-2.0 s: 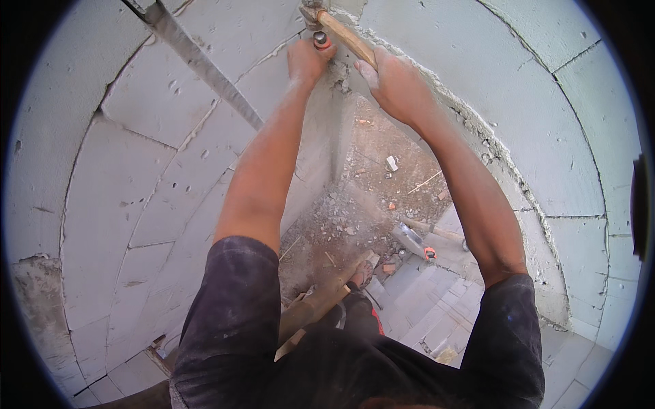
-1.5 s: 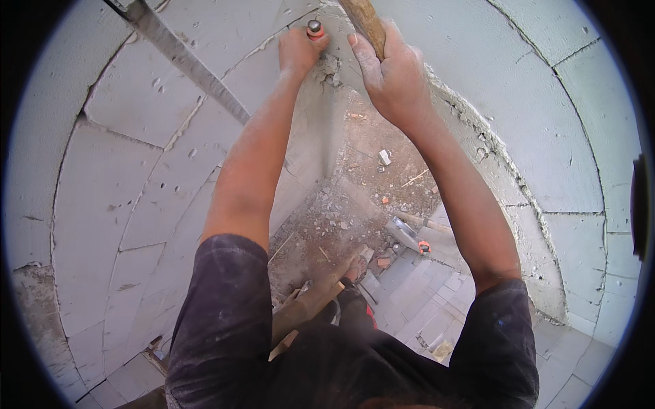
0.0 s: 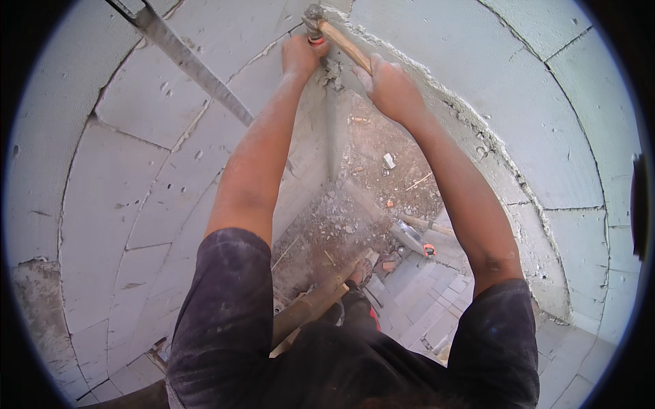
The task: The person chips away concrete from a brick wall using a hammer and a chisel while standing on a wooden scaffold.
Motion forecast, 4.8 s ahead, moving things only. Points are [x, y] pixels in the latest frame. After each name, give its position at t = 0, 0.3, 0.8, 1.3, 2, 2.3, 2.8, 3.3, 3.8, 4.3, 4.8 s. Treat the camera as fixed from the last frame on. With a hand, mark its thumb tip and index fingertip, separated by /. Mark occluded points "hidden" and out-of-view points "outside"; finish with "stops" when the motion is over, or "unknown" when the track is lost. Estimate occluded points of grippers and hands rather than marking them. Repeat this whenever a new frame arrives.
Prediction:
ball-peen hammer with wooden handle: [346, 45] [388, 48] [392, 62] [384, 61] [329, 66] [347, 62] [357, 38] [355, 56] [417, 104] [423, 132] [403, 86]
steel chisel with orange grip: [316, 41] [299, 72] [298, 64] [299, 70] [305, 69] [313, 58] [312, 57] [314, 56] [301, 92] [314, 63] [319, 60]
left hand: [329, 45]/[315, 43] [313, 66]/[305, 69] [309, 61]/[304, 64] [312, 66]/[305, 66] [319, 66]/[310, 65] [326, 59]/[314, 59] [326, 60]/[314, 58] [329, 63]/[317, 62] [314, 94]/[305, 91] [317, 69]/[318, 57] [321, 69]/[321, 57]
right hand: [357, 53]/[371, 59] [387, 77]/[402, 91] [396, 96]/[404, 106] [390, 97]/[403, 106] [347, 92]/[364, 88] [358, 82]/[375, 82] [356, 73]/[374, 77] [359, 80]/[372, 83] [411, 137]/[420, 132] [417, 165]/[424, 157] [378, 117]/[386, 118]

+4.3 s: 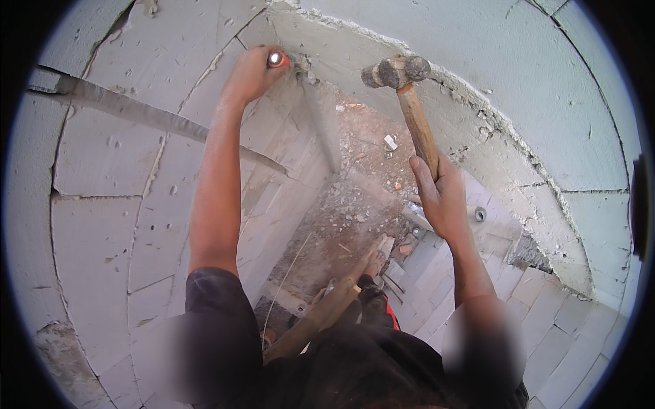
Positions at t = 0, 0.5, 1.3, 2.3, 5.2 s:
ball-peen hammer with wooden handle: [417, 121] [380, 70] [384, 134] [430, 270] [389, 359]
steel chisel with orange grip: [279, 60] [285, 56] [300, 108] [418, 275] hidden
left hand: [284, 66]/[283, 53] [289, 65]/[287, 52] [301, 114]/[300, 105] [448, 263]/[413, 267] unknown
right hand: [413, 162]/[421, 149] [354, 115]/[367, 113] [378, 166]/[388, 158] [416, 290]/[417, 291] [378, 369]/[394, 369]

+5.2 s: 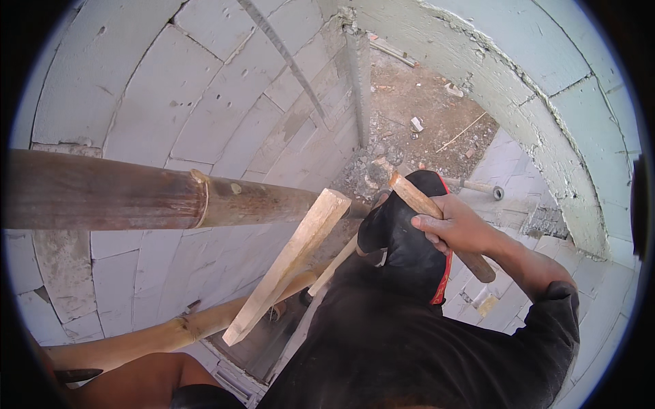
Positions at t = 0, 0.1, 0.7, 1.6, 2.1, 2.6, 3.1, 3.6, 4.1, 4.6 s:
ball-peen hammer with wooden handle: [422, 204] [412, 191] [409, 229] [452, 230] [478, 230] hidden hidden hidden hidden hidden
right hand: [412, 215]/[427, 224] [402, 207]/[418, 218] [390, 219]/[402, 234] [436, 336]/[433, 341] [438, 221]/[438, 229] [411, 260]/[413, 266] [435, 314]/[430, 318] [452, 307]/[445, 310] [467, 319]/[458, 323] [456, 311]/[456, 310]

